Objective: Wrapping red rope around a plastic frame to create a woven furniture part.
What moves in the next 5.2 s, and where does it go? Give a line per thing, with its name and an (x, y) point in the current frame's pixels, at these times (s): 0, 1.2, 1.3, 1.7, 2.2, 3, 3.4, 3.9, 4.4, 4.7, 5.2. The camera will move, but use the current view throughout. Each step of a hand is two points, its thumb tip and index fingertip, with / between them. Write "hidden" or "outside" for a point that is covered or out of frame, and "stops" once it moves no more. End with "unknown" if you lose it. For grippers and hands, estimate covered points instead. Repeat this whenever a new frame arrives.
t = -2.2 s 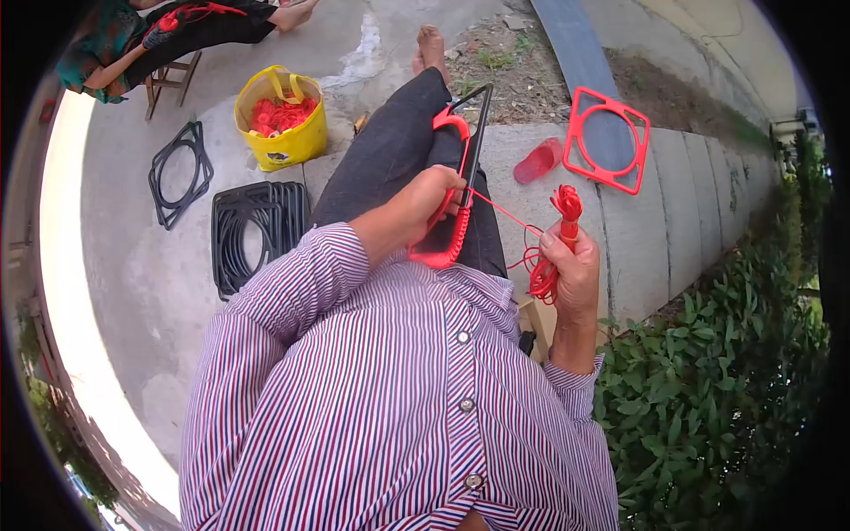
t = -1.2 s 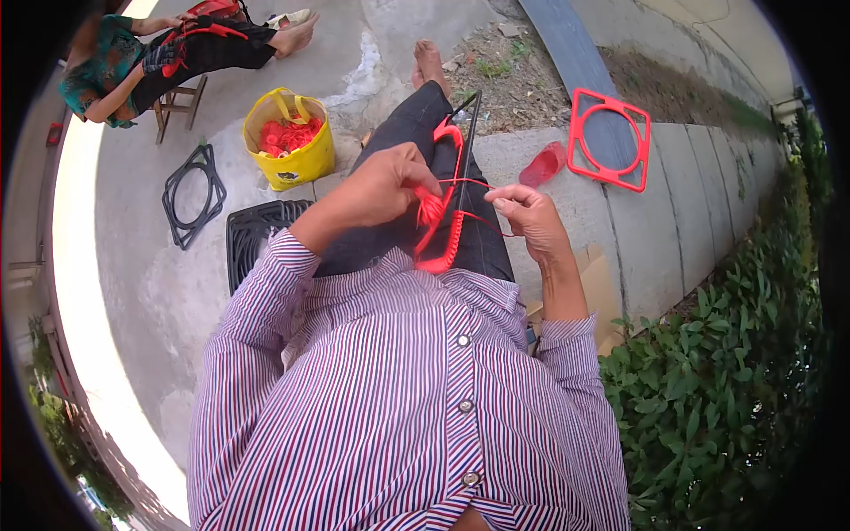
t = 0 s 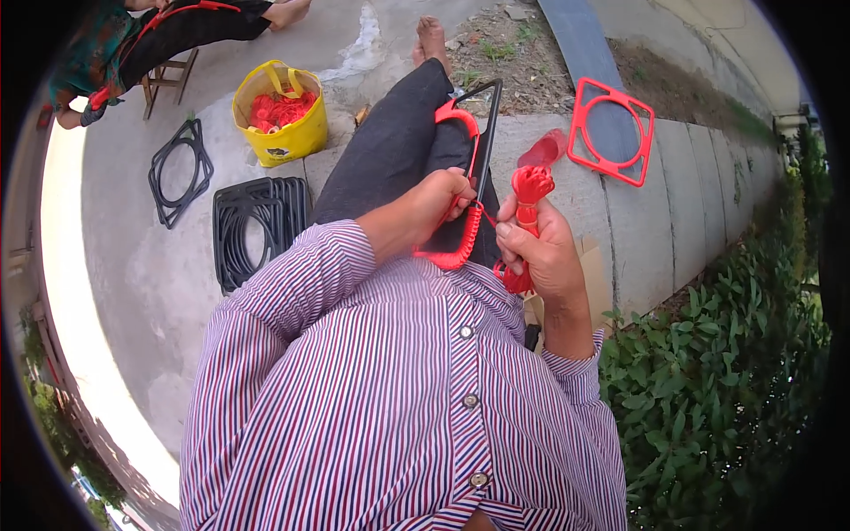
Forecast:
bundle of red rope: (526, 226) (593, 205) (672, 225) (495, 205) (530, 240) (546, 224) (450, 101) (460, 188) (635, 227) (529, 211) (717, 257)
left hand: (466, 201)/(477, 187) (479, 157)/(473, 170) (464, 164)/(459, 173) (456, 175)/(469, 171) (458, 197)/(456, 186) (497, 175)/(512, 140) (438, 78)/(460, 66) (447, 191)/(448, 175) (467, 198)/(473, 186) (466, 195)/(474, 185) (495, 232)/(520, 198)
right hand: (500, 225)/(505, 214) (611, 181)/(593, 176) (695, 209)/(681, 216) (500, 190)/(486, 199) (522, 233)/(519, 240) (578, 205)/(536, 202) (574, 186)/(530, 179) (477, 204)/(476, 199) (661, 199)/(656, 182) (508, 195)/(513, 188) (763, 245)/(751, 228)

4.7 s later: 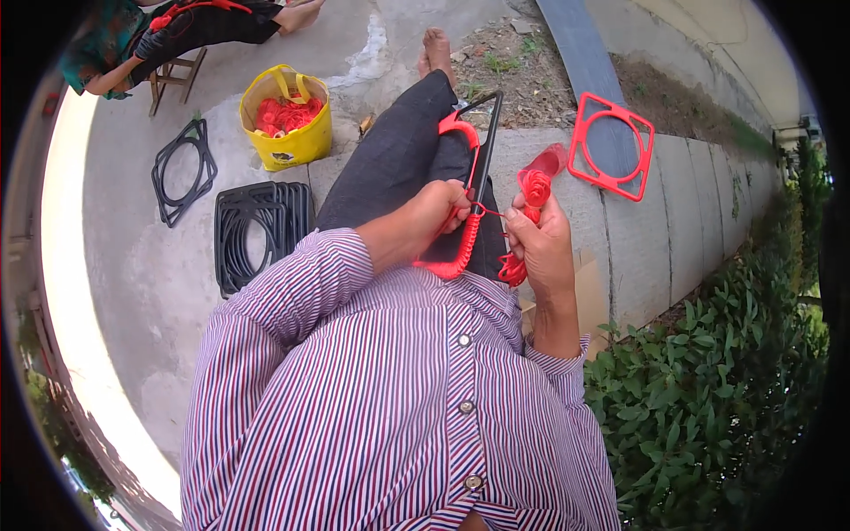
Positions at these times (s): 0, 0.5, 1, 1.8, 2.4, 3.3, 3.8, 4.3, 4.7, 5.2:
bundle of red rope: (526, 226) (709, 269) (463, 225) (684, 264) (504, 198) (578, 235) (571, 256) (423, 152) (469, 191) (666, 284)
left hand: (464, 209)/(472, 199) (493, 246)/(517, 213) (441, 188)/(426, 208) (485, 179)/(467, 183) (471, 173)/(469, 173) (460, 205)/(464, 203) (451, 194)/(452, 183) (421, 147)/(443, 132) (445, 189)/(444, 169) (460, 207)/(474, 199)
right hand: (506, 210)/(511, 202) (754, 256)/(742, 240) (470, 235)/(466, 209) (708, 254)/(702, 249) (479, 195)/(485, 194) (566, 222)/(567, 232) (588, 238)/(566, 231) (546, 194)/(517, 206) (497, 202)/(495, 190) (681, 270)/(678, 261)

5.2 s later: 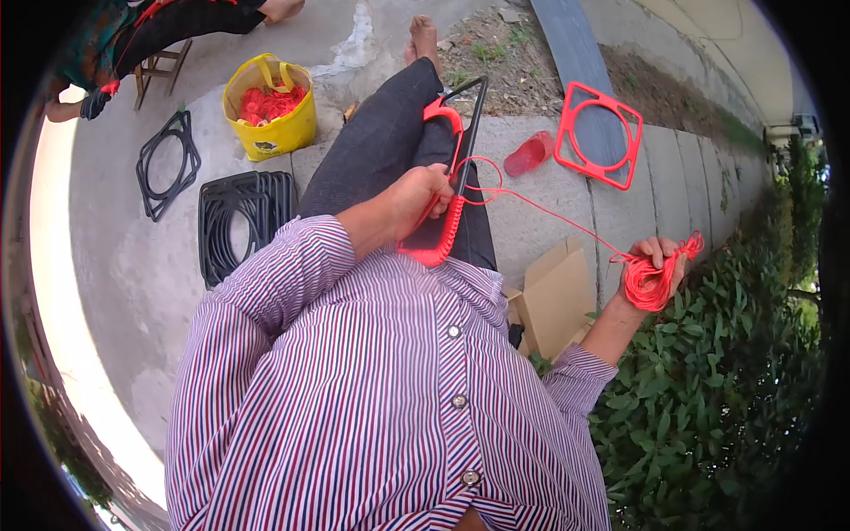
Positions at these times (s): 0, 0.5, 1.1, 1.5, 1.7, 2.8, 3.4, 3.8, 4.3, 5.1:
bundle of red rope: (657, 272) (553, 229) (522, 245) (460, 194) (472, 177) (559, 234) (468, 217) (502, 213) (484, 228) (523, 212)
left hand: (447, 193)/(461, 184) (451, 191)/(461, 186) (461, 167)/(457, 155) (434, 161)/(424, 164) (480, 151)/(474, 158) (450, 172)/(449, 180) (448, 178)/(448, 188) (451, 188)/(447, 193) (446, 199)/(447, 197) (465, 146)/(484, 134)
right hand: (673, 258)/(669, 249) (535, 215)/(539, 196) (518, 242)/(515, 229) (453, 197)/(457, 179) (485, 200)/(490, 169) (551, 216)/(553, 226) (442, 204)/(439, 223) (496, 186)/(480, 192) (471, 213)/(472, 226) (546, 183)/(512, 227)

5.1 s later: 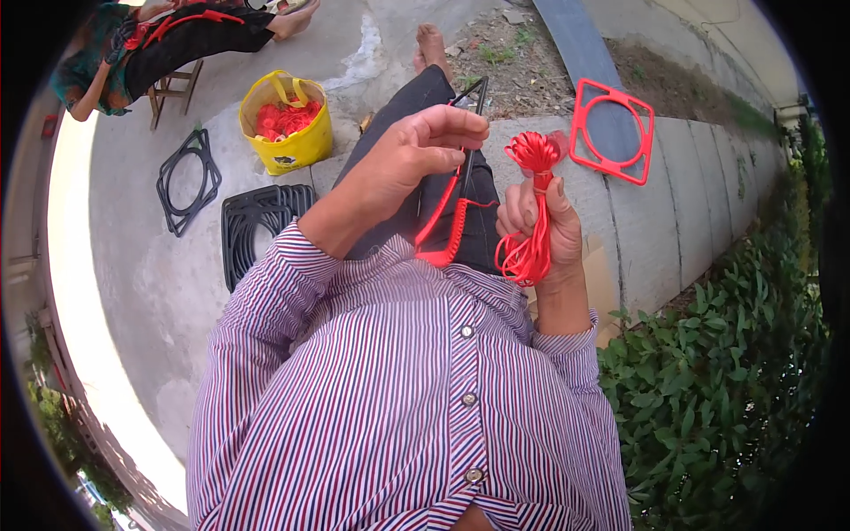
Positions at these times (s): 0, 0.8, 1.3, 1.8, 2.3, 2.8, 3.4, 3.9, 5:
bundle of red rope: (534, 212) (455, 204) (650, 235) (517, 231) (513, 229) (470, 191) (681, 277) (515, 239) (610, 216)
left hand: (471, 152)/(490, 138) (448, 212)/(447, 195) (464, 204)/(471, 193) (466, 201)/(471, 193) (471, 172)/(464, 165) (474, 157)/(467, 170) (464, 180)/(460, 184) (506, 239)/(510, 217) (462, 194)/(466, 189)
right hand: (555, 182)/(524, 228) (460, 218)/(467, 211) (666, 221)/(665, 224) (518, 225)/(522, 184) (521, 243)/(512, 221) (483, 199)/(485, 173) (706, 267)/(693, 266) (545, 237)/(502, 243) (664, 202)/(646, 199)

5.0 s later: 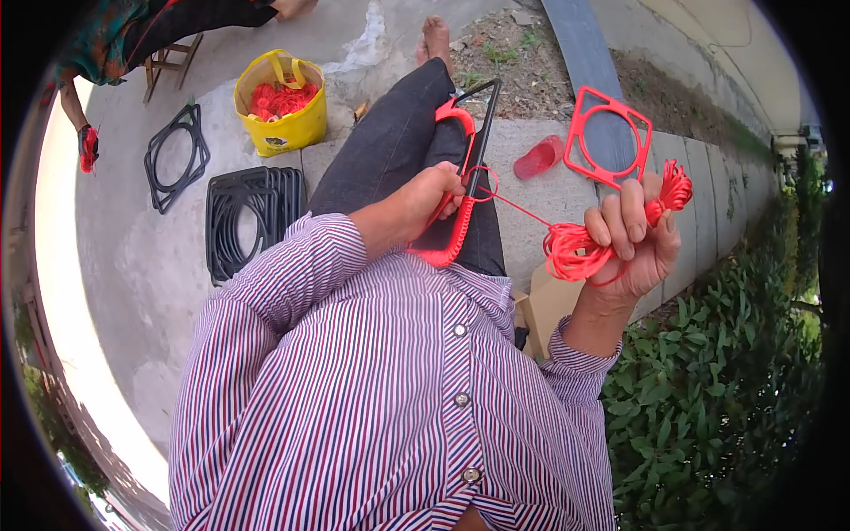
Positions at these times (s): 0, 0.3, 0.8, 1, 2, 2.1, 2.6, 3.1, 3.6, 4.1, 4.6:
bundle of red rope: (615, 228) (642, 391) (618, 283) (462, 212) (509, 213) (488, 220) (552, 232) (452, 138) (464, 218) (560, 187) (512, 214)
left hand: (460, 191)/(465, 185) (466, 191)/(467, 188) (460, 164)/(457, 155) (441, 182)/(426, 190) (456, 170)/(466, 167) (455, 170)/(468, 174) (463, 168)/(456, 160) (459, 117)/(470, 97) (443, 220)/(447, 205) (450, 182)/(460, 175) (462, 197)/(462, 191)
right hand: (669, 221)/(652, 216) (711, 422)/(720, 350) (648, 304)/(648, 273) (483, 220)/(476, 206) (515, 190)/(502, 177) (484, 190)/(476, 189) (559, 208)/(543, 204) (543, 222)/(498, 229) (468, 210)/(461, 209) (606, 185)/(598, 176) (499, 193)/(503, 189)

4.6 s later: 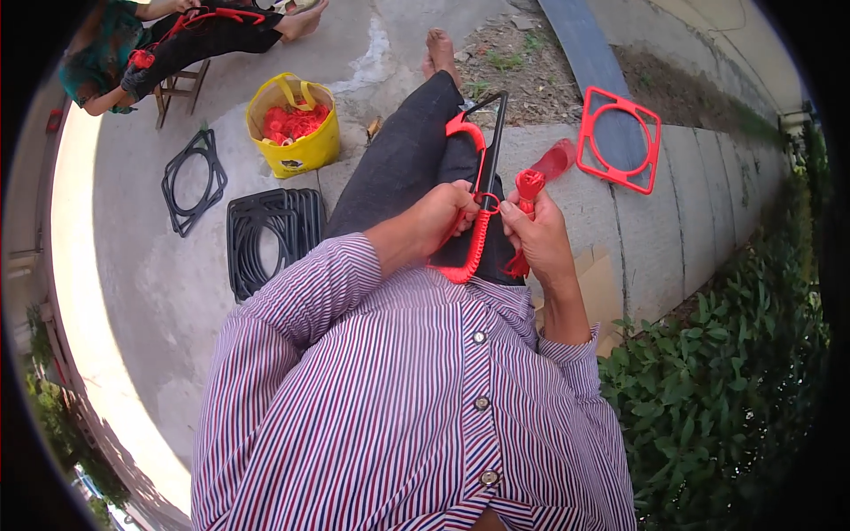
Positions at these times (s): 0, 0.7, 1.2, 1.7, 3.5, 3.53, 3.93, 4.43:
bundle of red rope: (525, 222) (735, 256) (467, 226) (572, 186) (440, 167) (441, 197) (509, 194) (562, 224)
left hand: (474, 208)/(475, 202) (501, 238)/(526, 199) (451, 192)/(441, 206) (473, 149)/(477, 167) (430, 168)/(444, 154) (427, 190)/(443, 179) (451, 184)/(453, 167) (477, 207)/(480, 201)
right hand: (510, 202)/(513, 197) (771, 244)/(765, 227) (476, 235)/(472, 210) (617, 174)/(594, 171) (538, 188)/(518, 191) (523, 192)/(507, 192) (558, 197)/(552, 188) (562, 209)/(563, 207)

